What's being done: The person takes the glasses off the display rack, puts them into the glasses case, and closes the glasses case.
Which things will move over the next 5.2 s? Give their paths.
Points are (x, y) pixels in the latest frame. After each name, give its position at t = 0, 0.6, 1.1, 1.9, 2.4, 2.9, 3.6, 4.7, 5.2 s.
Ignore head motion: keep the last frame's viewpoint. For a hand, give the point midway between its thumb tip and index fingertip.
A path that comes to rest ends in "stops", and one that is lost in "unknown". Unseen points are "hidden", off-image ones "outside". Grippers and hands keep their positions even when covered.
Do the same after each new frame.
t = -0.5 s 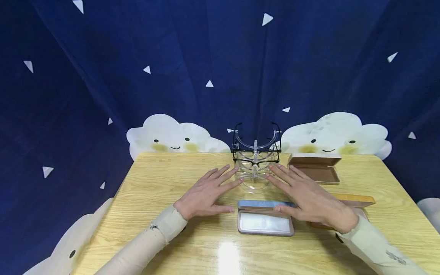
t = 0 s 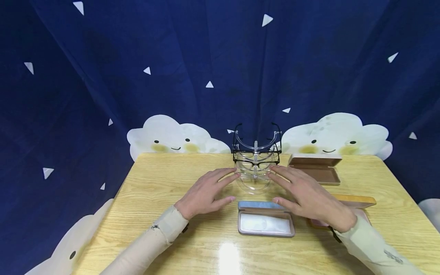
left hand: (240, 185) (236, 175) (231, 164) (232, 155) (234, 151) (238, 151) (240, 150) stops
right hand: (271, 186) (276, 175) (280, 167) (285, 155) (281, 153) (278, 151) (278, 150) (279, 147) (281, 148)

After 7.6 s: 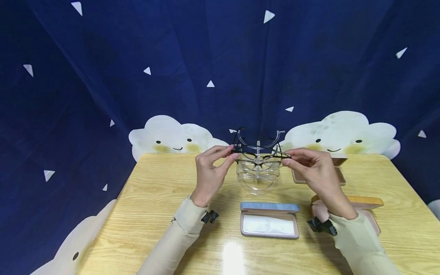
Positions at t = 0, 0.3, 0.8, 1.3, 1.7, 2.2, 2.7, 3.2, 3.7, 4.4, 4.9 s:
black browline glasses with round lenses: (263, 156) (262, 156) (261, 155) (260, 155) (260, 155) (260, 156) (261, 157) (261, 158) (263, 166) (265, 182) (265, 194)
left hand: (238, 150) (239, 150) (237, 149) (238, 150) (238, 152) (239, 155) (240, 157) (240, 158) (242, 165) (245, 181) (245, 195)
right hand: (286, 157) (287, 157) (286, 157) (285, 156) (284, 156) (283, 155) (284, 156) (285, 157) (287, 164) (289, 180) (289, 194)

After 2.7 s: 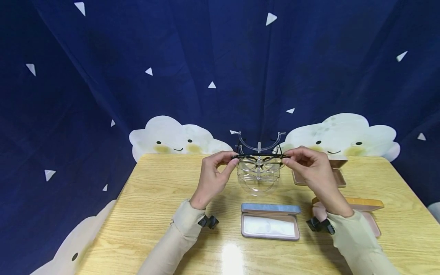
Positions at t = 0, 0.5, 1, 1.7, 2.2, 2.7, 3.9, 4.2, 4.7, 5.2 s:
black browline glasses with round lenses: (262, 158) (262, 160) (264, 167) (265, 183) (266, 195) (268, 209) (268, 222) (267, 221) (264, 214) (261, 208)
blue glasses case: (270, 222) (270, 222) (270, 222) (270, 222) (270, 222) (270, 222) (270, 222) (270, 219) (266, 210) (263, 205)
left hand: (241, 158) (241, 159) (243, 166) (246, 182) (246, 196) (248, 209) (249, 220) (250, 219) (247, 210) (245, 205)
right hand: (285, 157) (286, 158) (288, 166) (289, 182) (290, 196) (291, 207) (290, 218) (290, 218) (285, 212) (282, 206)

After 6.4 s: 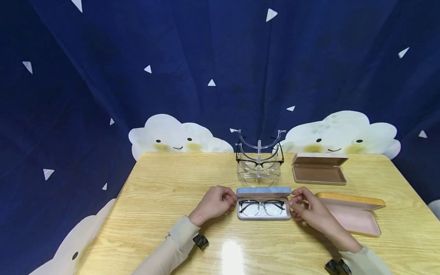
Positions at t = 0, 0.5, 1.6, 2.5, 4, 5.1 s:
left hand: (237, 200) (241, 192) (240, 191) (238, 207) (234, 169) (235, 160)
right hand: (291, 199) (288, 190) (283, 192) (281, 206) (286, 170) (283, 159)

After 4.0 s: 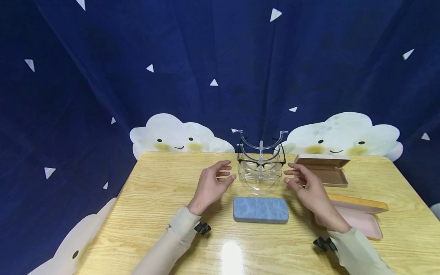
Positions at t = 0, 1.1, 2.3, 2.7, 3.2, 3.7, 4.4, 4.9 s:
black half-rim rectangular glasses: (261, 163) (261, 163) (261, 164) (261, 163) (261, 163) (261, 164) (262, 170) (263, 173)
left hand: (236, 169) (237, 161) (242, 159) (243, 158) (243, 158) (242, 159) (239, 163) (237, 164)
right hand: (287, 172) (285, 160) (283, 161) (283, 160) (283, 160) (285, 160) (290, 165) (294, 167)

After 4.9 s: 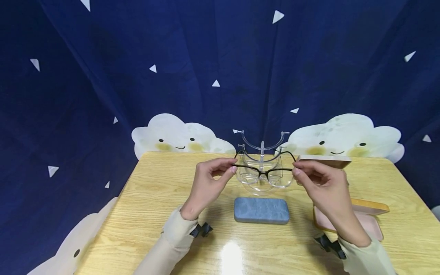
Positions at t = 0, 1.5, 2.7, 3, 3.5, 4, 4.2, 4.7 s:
black half-rim rectangular glasses: (264, 173) (264, 163) (263, 165) (262, 168) stops
left hand: (239, 165) (237, 155) (237, 156) (237, 160) stops

